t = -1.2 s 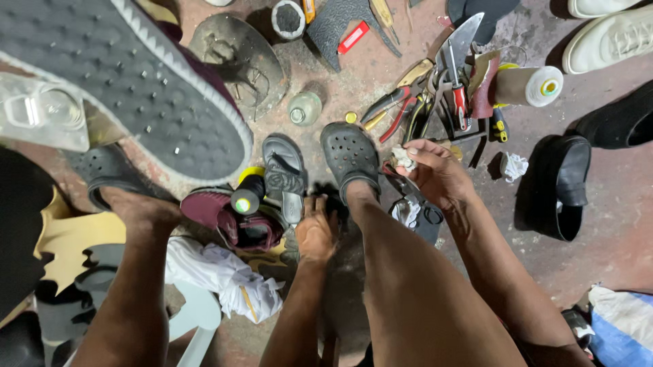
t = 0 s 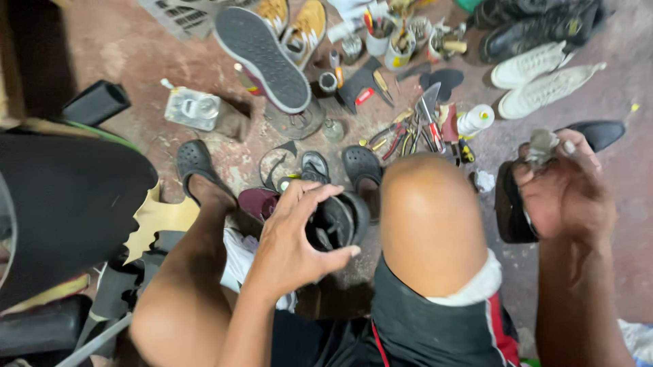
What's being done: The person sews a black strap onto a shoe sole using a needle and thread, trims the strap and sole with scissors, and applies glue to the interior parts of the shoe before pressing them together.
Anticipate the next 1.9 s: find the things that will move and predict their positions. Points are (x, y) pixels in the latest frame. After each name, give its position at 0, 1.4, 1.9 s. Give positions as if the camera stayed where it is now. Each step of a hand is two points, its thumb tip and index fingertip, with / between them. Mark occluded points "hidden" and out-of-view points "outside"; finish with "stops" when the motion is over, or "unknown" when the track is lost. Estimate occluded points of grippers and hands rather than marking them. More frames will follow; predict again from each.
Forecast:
black sandal: (335, 222) (292, 275) (296, 275)
small crumpled whitish rag: (541, 148) (287, 266) (291, 265)
left hand: (352, 251)/(334, 189) (326, 284)/(269, 241) (329, 285)/(272, 243)
right hand: (563, 155)/(558, 155) (315, 279)/(290, 272) (316, 286)/(297, 287)

